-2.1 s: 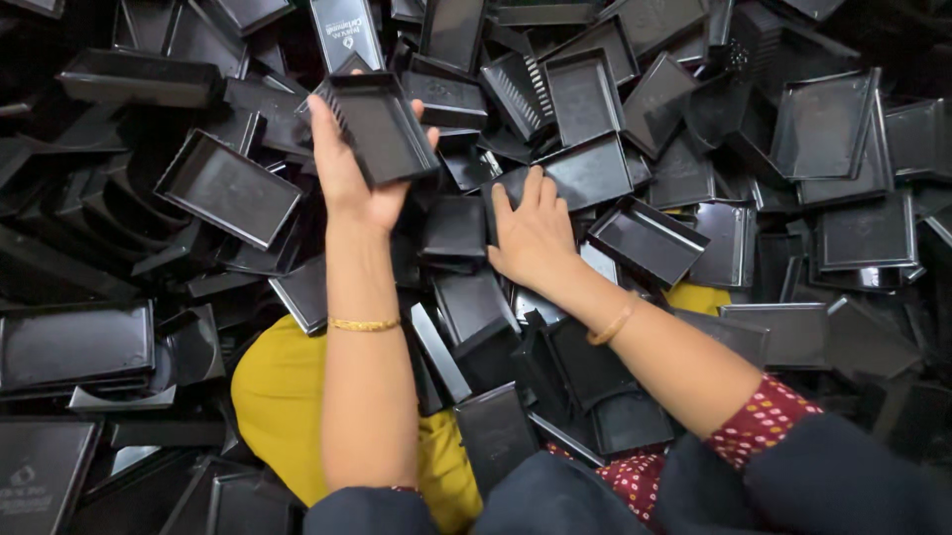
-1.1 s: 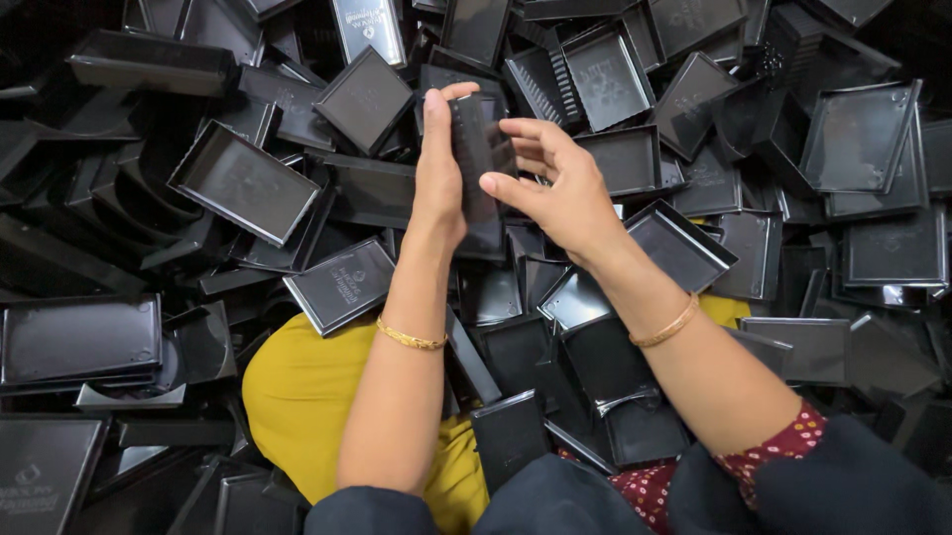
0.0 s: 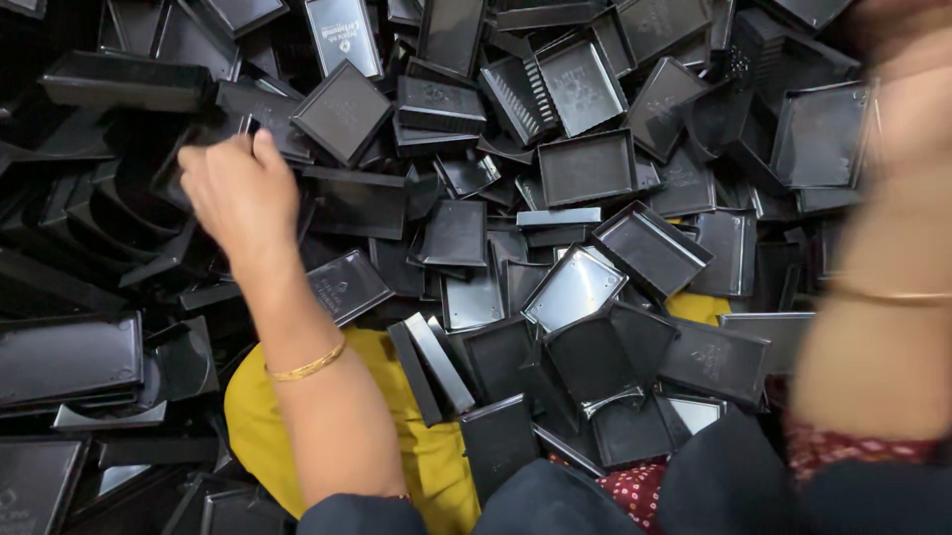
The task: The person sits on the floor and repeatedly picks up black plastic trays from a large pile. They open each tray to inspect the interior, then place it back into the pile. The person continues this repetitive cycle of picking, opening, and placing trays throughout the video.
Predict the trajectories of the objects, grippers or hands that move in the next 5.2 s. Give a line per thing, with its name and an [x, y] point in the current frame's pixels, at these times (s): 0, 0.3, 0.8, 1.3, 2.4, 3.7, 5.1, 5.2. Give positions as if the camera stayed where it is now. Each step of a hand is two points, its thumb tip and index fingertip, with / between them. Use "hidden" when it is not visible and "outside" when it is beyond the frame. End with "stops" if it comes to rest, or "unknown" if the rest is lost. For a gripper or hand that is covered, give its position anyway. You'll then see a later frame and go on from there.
black plastic tray: [201, 166] [318, 115] [394, 151] [425, 162] hidden hidden hidden hidden
black ribbed plastic lid: [454, 233] [445, 223] [439, 144] [444, 157] hidden hidden hidden hidden
black plastic tray: [342, 111] [342, 111] [342, 111] [342, 111] [361, 113] [441, 164] hidden hidden
black ribbed plastic lid: [440, 104] [440, 104] [440, 104] [440, 104] [440, 104] [467, 150] hidden hidden
left hand: [267, 131]/[251, 141] [308, 99]/[249, 86] [338, 95]/[392, 67] [387, 106]/[424, 74] [363, 120]/[326, 74] [411, 116]/[429, 91] [460, 125]/[438, 133] [457, 129]/[435, 131]
right hand: [797, 6]/outside [422, 245]/[468, 160] [459, 190]/[469, 117] [459, 194]/[465, 133] [592, 46]/outside [458, 190]/[493, 113] unknown

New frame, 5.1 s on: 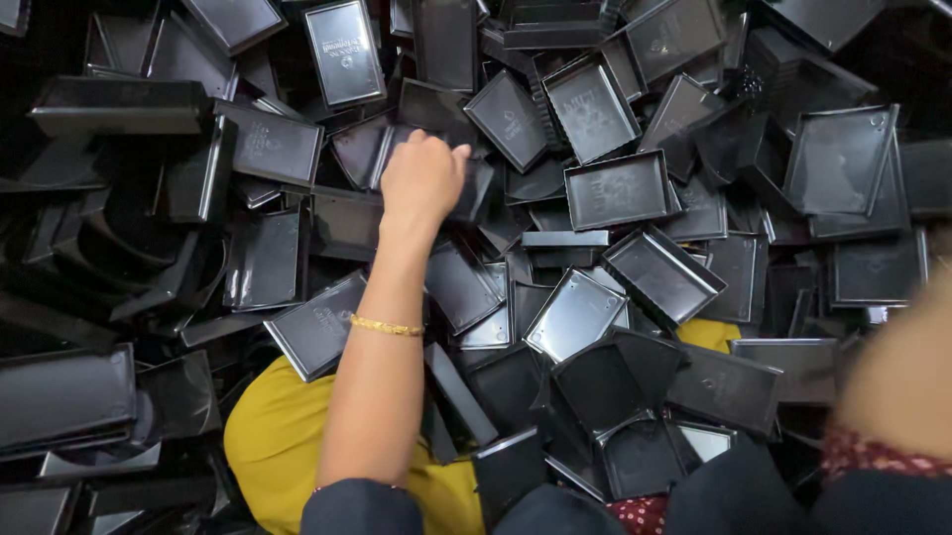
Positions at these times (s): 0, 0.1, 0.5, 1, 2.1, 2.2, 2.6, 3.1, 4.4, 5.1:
black plastic tray: [464, 186] [458, 186] [382, 99] [419, 176] hidden hidden hidden hidden hidden hidden
black ribbed plastic lid: hidden hidden [474, 168] [442, 175] hidden hidden hidden hidden hidden hidden
black plastic tray: hidden hidden hidden hidden [395, 215] [388, 210] [414, 175] [436, 176] [452, 184] [461, 186]
black ribbed plastic lid: hidden hidden hidden hidden hidden hidden hidden [592, 184] [520, 204] [477, 173]
left hand: [460, 136]/[437, 143] [456, 140]/[433, 141] [339, 107]/[307, 58] [360, 114]/[403, 90] [404, 196]/[409, 169] [385, 192]/[401, 173] [396, 135]/[395, 102] [355, 121]/[405, 90] [399, 112]/[468, 116] [404, 125]/[460, 108]

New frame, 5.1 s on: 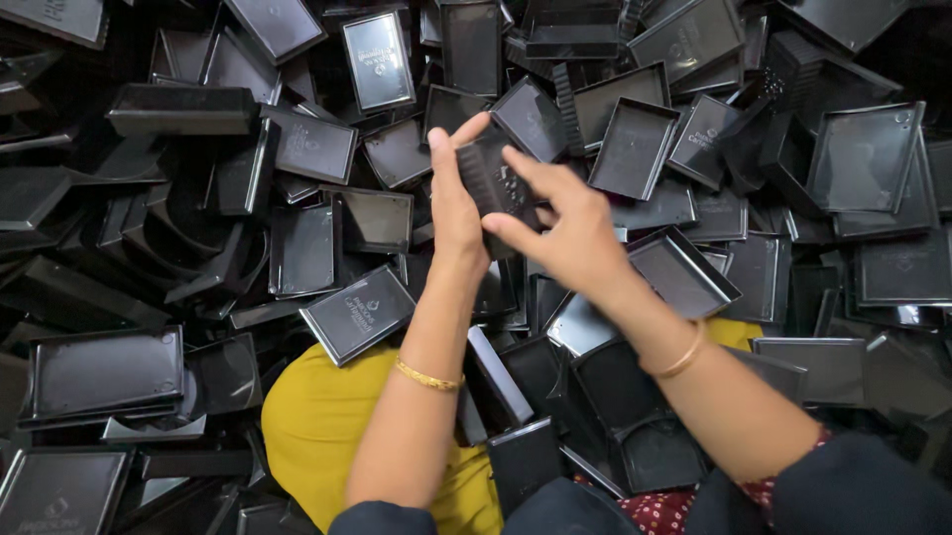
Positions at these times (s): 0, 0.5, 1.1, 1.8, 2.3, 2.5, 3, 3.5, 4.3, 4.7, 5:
black plastic tray: hidden hidden [489, 193] [432, 155] [451, 174] [463, 168] [485, 191] hidden hidden hidden hidden
black ribbed plastic lid: [634, 149] [634, 149] [634, 149] [490, 166] [468, 166] [476, 158] [492, 166] hidden hidden hidden hidden
black plastic tray: hidden [482, 276] [482, 276] [482, 276] [482, 276] [482, 276] [482, 276] [485, 280] [467, 181] [469, 181] [460, 174]
black ribbed plastic lid: hidden hidden hidden [645, 200] [645, 200] [645, 200] [645, 200] [645, 200] [509, 116] [487, 169] [474, 167]
left hand: [432, 133]/[485, 117] [424, 109]/[422, 150] [497, 197]/[478, 173] [433, 159]/[416, 101] [383, 135]/[421, 96] [401, 130]/[446, 91] [452, 121]/[430, 154] [487, 245]/[500, 240] [398, 130]/[439, 115] [407, 137]/[450, 101] [404, 146]/[441, 110]
right hand: [495, 221]/[510, 151] [502, 218]/[506, 191] [715, 104]/[734, 79] [507, 200]/[543, 168] [478, 226]/[493, 144] [484, 213]/[499, 132] [511, 205]/[520, 180] [795, 33]/outside [508, 171]/[558, 136] [488, 207]/[498, 145] [489, 211]/[495, 153]

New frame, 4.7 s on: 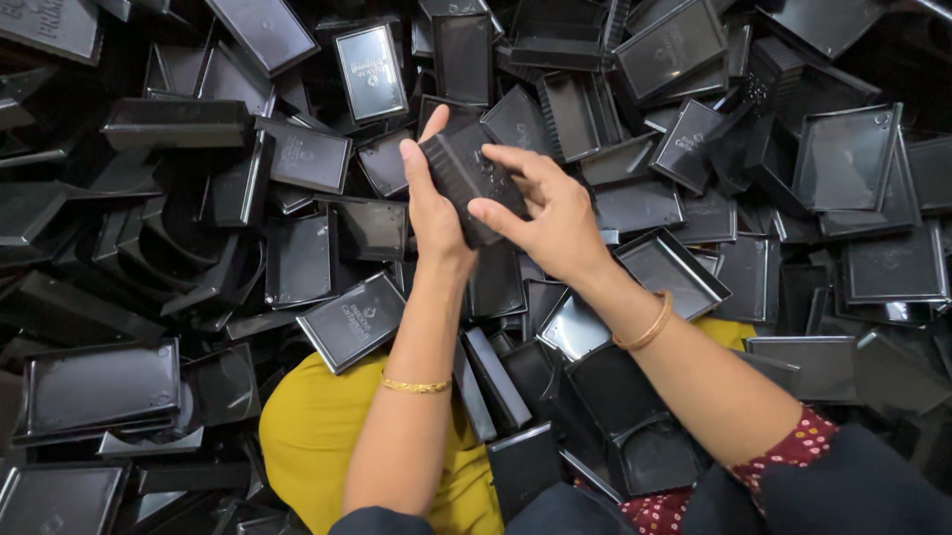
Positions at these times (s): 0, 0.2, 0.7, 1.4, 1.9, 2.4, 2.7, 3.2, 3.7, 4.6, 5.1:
black plastic tray: [461, 190] [451, 184] [488, 204] hidden hidden hidden hidden hidden hidden hidden hidden
black plastic tray: hidden hidden hidden [443, 186] [445, 185] [461, 207] [454, 206] [489, 205] hidden hidden hidden
black ribbed plastic lid: [573, 114] [573, 114] [573, 114] [573, 114] [545, 138] [486, 185] [468, 195] [494, 180] hidden hidden hidden
black plastic tray: hidden hidden hidden hidden hidden hidden hidden hidden [483, 196] [385, 176] [402, 184]
left hand: [399, 148]/[442, 111] [397, 156]/[433, 120] [469, 134]/[440, 164] [437, 178]/[443, 163] [374, 137]/[428, 130] [410, 139]/[465, 124] [386, 146]/[443, 124] [457, 123]/[435, 164] [483, 179]/[476, 164] [348, 138]/[365, 126] [315, 144]/[374, 126]
right hand: [480, 216]/[490, 154] [482, 219]/[486, 162] [516, 213]/[516, 194] [603, 78]/[632, 47] [539, 167]/[555, 97] [489, 212]/[493, 154] [478, 229]/[486, 161] [512, 212]/[516, 190] [825, 19]/outside [557, 131]/[522, 89] [593, 205]/[583, 153]

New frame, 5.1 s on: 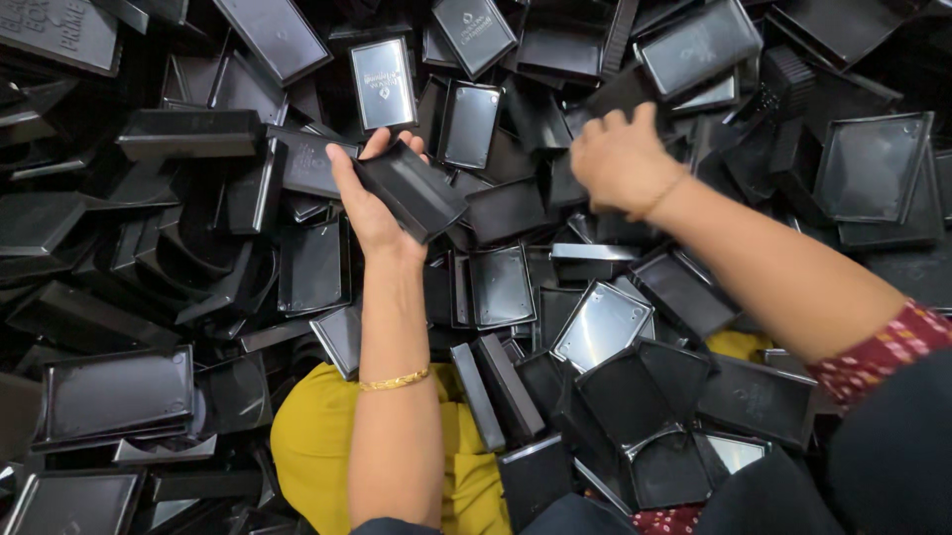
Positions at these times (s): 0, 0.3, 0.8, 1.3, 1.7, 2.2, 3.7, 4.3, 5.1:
black plastic tray: [412, 190] [456, 192] [456, 192] [467, 194] [477, 202] hidden hidden hidden hidden
black ribbed plastic lid: [613, 107] [478, 180] [471, 181] [484, 186] [484, 177] hidden hidden hidden hidden
black plastic tray: hidden hidden hidden hidden hidden [510, 205] [440, 186] [438, 176] [577, 138]
black ribbed plastic lid: hidden hidden hidden hidden hidden hidden [469, 164] [454, 163] [581, 121]
left hand: [326, 151]/[385, 133] [383, 147]/[435, 124] [386, 152]/[430, 119] [413, 149]/[456, 117] [426, 126]/[420, 167] [497, 195]/[474, 168] [384, 143]/[431, 115] [367, 137]/[409, 97] [501, 153]/[487, 147]
right hand: [603, 211]/[593, 159] [496, 226]/[505, 145] [482, 232]/[484, 163] [504, 233]/[495, 170] [502, 223]/[508, 201] outside [483, 215]/[502, 133] [457, 227]/[476, 143] [613, 153]/[636, 133]

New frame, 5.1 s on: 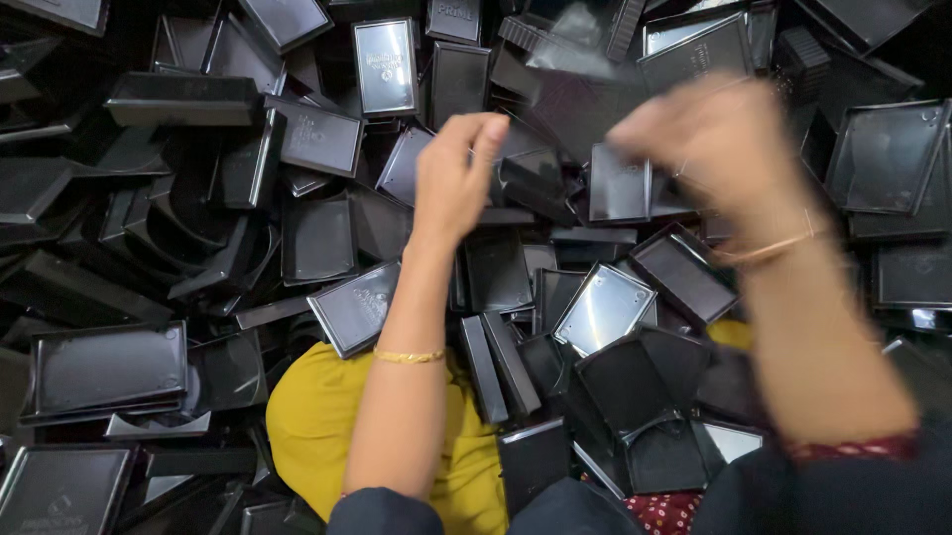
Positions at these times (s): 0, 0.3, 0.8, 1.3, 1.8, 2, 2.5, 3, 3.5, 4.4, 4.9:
black plastic tray: hidden [519, 150] [375, 79] [436, 171] [459, 185] [474, 211] hidden hidden hidden hidden hidden
black ribbed plastic lid: [536, 49] [536, 49] [544, 76] [519, 143] [476, 178] [483, 189] hidden hidden hidden hidden hidden
black ribbed plastic lid: hidden hidden hidden hidden [516, 173] [516, 173] [516, 173] [464, 145] [478, 180] [498, 191] hidden
black plastic tray with logo: [619, 186] [619, 186] [619, 186] [619, 186] [619, 186] [619, 186] [619, 186] [614, 166] [506, 183] [496, 213] hidden
left hand: [504, 133]/[489, 127] [549, 216]/[548, 179] [346, 83]/[350, 56] [352, 116]/[413, 101] [415, 130]/[451, 100] [443, 119]/[441, 137] [516, 162]/[506, 122] [437, 124]/[429, 84] [435, 120]/[487, 101] [425, 124]/[448, 154] [507, 216]/[510, 188]
right hand: [619, 135]/[643, 116] outside [573, 105]/[574, 62] [526, 205]/[545, 142] [473, 254]/[490, 158] [506, 221]/[480, 203] outside/[899, 27] [585, 207]/[618, 135] [522, 221]/[532, 152] [519, 233]/[529, 198] [721, 188]/[766, 105]

